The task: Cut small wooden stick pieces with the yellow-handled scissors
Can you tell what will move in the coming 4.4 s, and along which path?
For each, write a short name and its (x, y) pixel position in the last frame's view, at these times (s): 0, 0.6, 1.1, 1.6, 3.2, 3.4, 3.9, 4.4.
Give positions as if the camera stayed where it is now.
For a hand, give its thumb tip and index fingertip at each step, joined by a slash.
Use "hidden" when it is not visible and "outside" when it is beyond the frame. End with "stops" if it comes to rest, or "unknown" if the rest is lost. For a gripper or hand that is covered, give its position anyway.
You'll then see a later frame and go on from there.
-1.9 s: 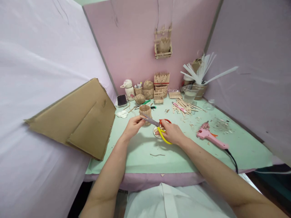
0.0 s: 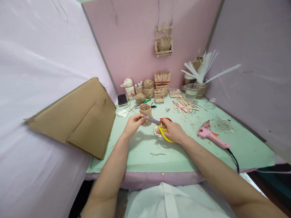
right hand: (158, 130)/(160, 124) (157, 131)/(161, 126) (157, 131)/(161, 125) (157, 131)/(161, 125) (160, 124)/(167, 125) (160, 125)/(167, 125) (158, 127)/(163, 124) (157, 129)/(162, 124)

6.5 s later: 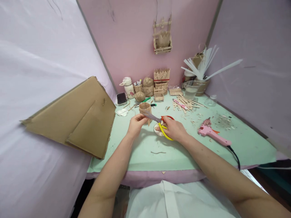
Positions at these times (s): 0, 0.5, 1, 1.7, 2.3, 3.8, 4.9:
yellow and red handled scissors: (160, 122) (160, 122) (159, 123) (161, 121) (160, 123) (166, 115) (170, 114)
small wooden stick piece: (148, 121) (145, 118) (145, 118) (146, 116) (145, 117) (148, 118) (158, 125)
left hand: (149, 118)/(149, 117) (148, 118)/(149, 117) (148, 118)/(149, 117) (148, 118)/(148, 116) (147, 118)/(148, 116) (152, 121)/(147, 114) (162, 128)/(156, 120)

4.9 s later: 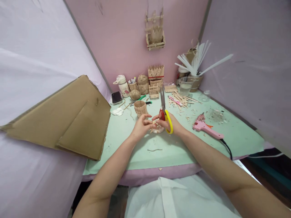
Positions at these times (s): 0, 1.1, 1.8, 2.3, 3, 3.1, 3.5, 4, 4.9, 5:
yellow and red handled scissors: (165, 111) (165, 111) (165, 111) (155, 121) (153, 120) (153, 120) (154, 123) (155, 124) (159, 127) (159, 127)
small wooden stick piece: (153, 123) (155, 127) (150, 122) (142, 116) (143, 118) (144, 118) (144, 119) (145, 122) (148, 125) (148, 125)
left hand: (157, 125)/(152, 118) (157, 124)/(157, 125) (151, 119)/(150, 118) (141, 114)/(142, 113) (143, 115)/(143, 115) (143, 115)/(144, 115) (144, 116)/(144, 117) (146, 118)/(146, 120) (150, 120)/(149, 123) (150, 121)/(149, 123)
right hand: (156, 121)/(161, 118) (156, 121)/(161, 118) (155, 119)/(161, 118) (153, 127)/(159, 125) (150, 127)/(156, 125) (150, 127)/(156, 126) (149, 129)/(157, 129) (149, 129)/(159, 133) (154, 130)/(164, 137) (154, 130)/(164, 137)

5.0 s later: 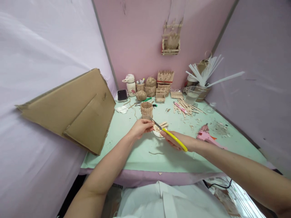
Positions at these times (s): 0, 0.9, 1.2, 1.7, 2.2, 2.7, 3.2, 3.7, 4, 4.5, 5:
yellow and red handled scissors: (165, 130) (170, 136) (170, 137) (184, 114) (173, 117) (165, 120) (162, 123) stops
small wooden stick piece: (154, 127) (159, 133) (159, 133) (154, 128) (155, 126) (151, 118) (151, 117) stops
left hand: (157, 123)/(155, 125) (161, 130)/(160, 131) (161, 131)/(161, 131) (158, 125)/(156, 125) (159, 126)/(156, 124) (153, 118)/(151, 116) (152, 119)/(153, 117) (153, 120)/(154, 117) stops
right hand: (160, 133)/(169, 141) (163, 140)/(174, 146) (164, 142)/(175, 147) (179, 115)/(183, 125) unknown

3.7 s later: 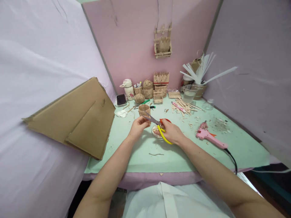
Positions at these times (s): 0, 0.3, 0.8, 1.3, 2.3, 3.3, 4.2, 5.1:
yellow and red handled scissors: (159, 125) (159, 125) (159, 125) (159, 125) (159, 127) (153, 130) (160, 125) (160, 124)
small wooden stick piece: (149, 120) (149, 121) (150, 120) (150, 121) (149, 122) (136, 122) (145, 123) (140, 120)
left hand: (151, 122)/(151, 119) (151, 121)/(151, 119) (151, 121)/(151, 120) (151, 121)/(152, 120) (150, 122)/(150, 125) (136, 124)/(137, 123) (147, 122)/(146, 121) (142, 117)/(144, 120)
right hand: (156, 131)/(160, 125) (156, 131)/(159, 126) (157, 132)/(160, 125) (156, 131)/(160, 126) (155, 133)/(159, 127) (152, 135)/(155, 132) (157, 129)/(161, 127) (157, 129)/(160, 126)

